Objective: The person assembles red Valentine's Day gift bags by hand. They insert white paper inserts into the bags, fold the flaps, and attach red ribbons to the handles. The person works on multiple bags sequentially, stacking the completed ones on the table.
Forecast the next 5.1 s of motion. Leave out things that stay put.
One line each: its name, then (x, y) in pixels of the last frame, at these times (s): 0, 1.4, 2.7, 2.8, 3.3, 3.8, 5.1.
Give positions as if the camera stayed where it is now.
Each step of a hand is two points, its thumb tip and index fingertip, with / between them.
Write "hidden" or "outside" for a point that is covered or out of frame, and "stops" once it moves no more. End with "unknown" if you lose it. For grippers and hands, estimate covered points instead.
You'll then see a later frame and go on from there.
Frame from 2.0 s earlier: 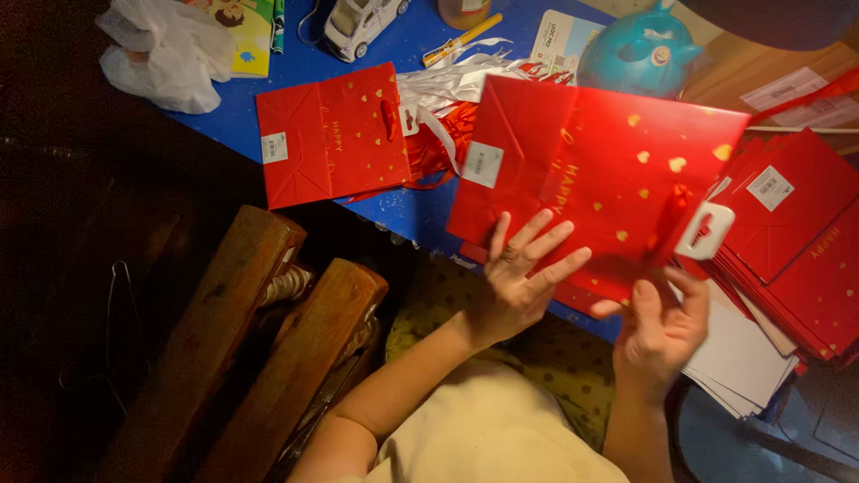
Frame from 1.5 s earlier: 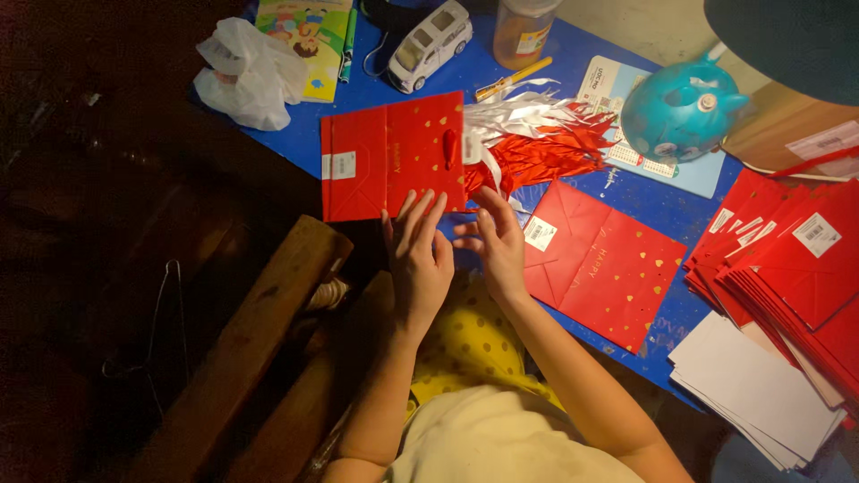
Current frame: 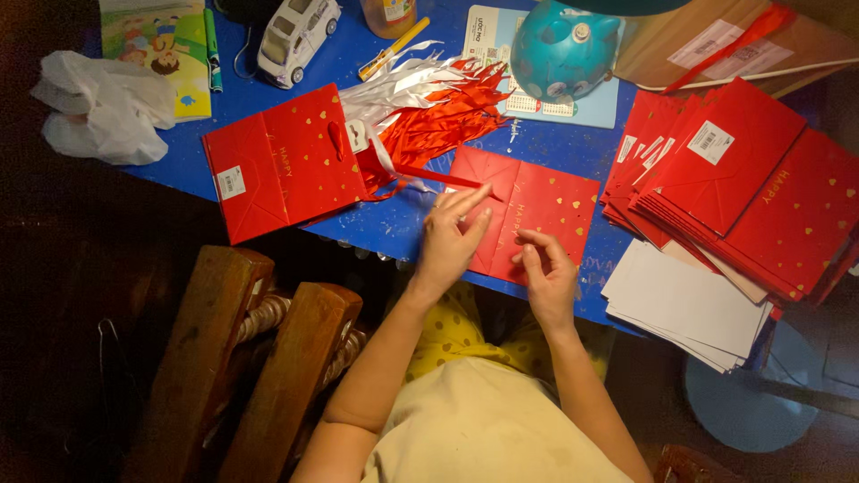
red gift bag without handles: (521, 219) (498, 227) (578, 205) (576, 209) (594, 195) (603, 176) (589, 121)
white paper insert: (685, 302) (685, 302) (685, 302) (685, 302) (685, 302) (669, 308) (656, 257)
left hand: (486, 214)/(485, 188) (545, 260)/(550, 226) (579, 207)/(613, 189) (573, 192)/(604, 177) (550, 137)/(538, 121) (560, 178)/(571, 134) (600, 252)/(613, 238)
right hand: (526, 245)/(519, 233) (603, 280)/(597, 267) (518, 223)/(519, 203) (519, 225)/(520, 206) (618, 256)/(620, 244) (624, 345)/(660, 276) (673, 258)/(703, 223)

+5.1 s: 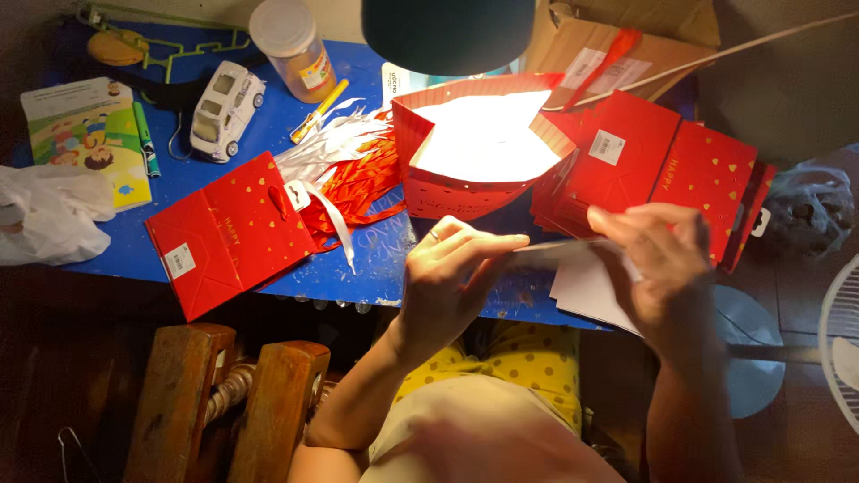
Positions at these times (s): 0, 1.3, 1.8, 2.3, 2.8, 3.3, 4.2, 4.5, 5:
red gift bag without handles: (476, 145) (518, 251) (526, 232) (524, 233) (523, 249) (509, 228) (493, 218) (490, 230) (517, 241)
white paper insert: (561, 247) hidden (514, 260) (519, 270) hidden hidden hidden hidden hidden
left hand: (513, 252)/(520, 238) (462, 291)/(461, 225) (458, 276)/(450, 209) (461, 286)/(457, 231) (466, 300)/(461, 238) (449, 266)/(447, 213) (443, 261)/(431, 241) (480, 305)/(487, 284) (428, 276)/(452, 236)
right hand: (584, 245)/(597, 211) (553, 270)/(547, 264) (489, 229)/(491, 227) (477, 235)/(476, 230) (471, 280)/(472, 275) (494, 258)/(494, 252) (536, 249)/(546, 219) (592, 219)/(563, 205) (587, 247)/(605, 199)

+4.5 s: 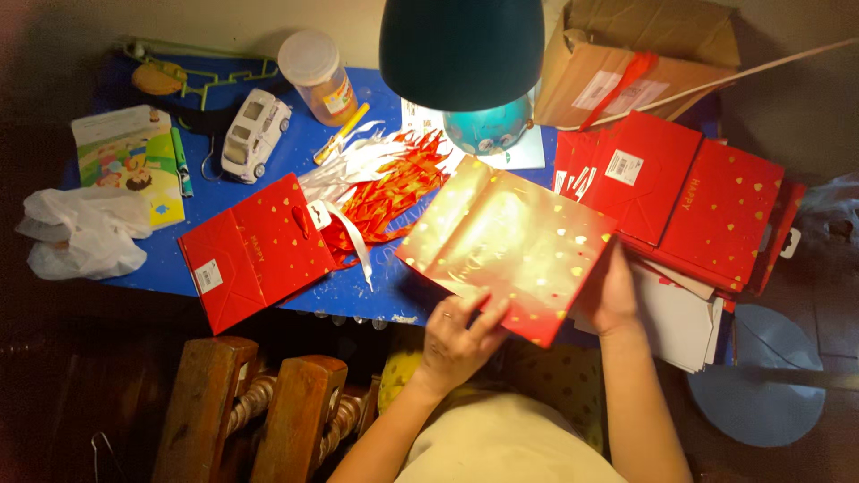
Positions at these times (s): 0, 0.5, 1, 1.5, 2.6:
red gift bag without handles: (507, 250) (534, 261) (518, 263) (521, 262) (495, 254)
left hand: (497, 325)/(503, 304) (445, 295)/(468, 256) (447, 321)/(456, 295) (443, 251)/(419, 206) (464, 229)/(452, 200)
right hand: (612, 238)/(582, 223) (607, 268)/(625, 219) (591, 253)/(618, 216) (488, 259)/(492, 219) (465, 308)/(461, 274)

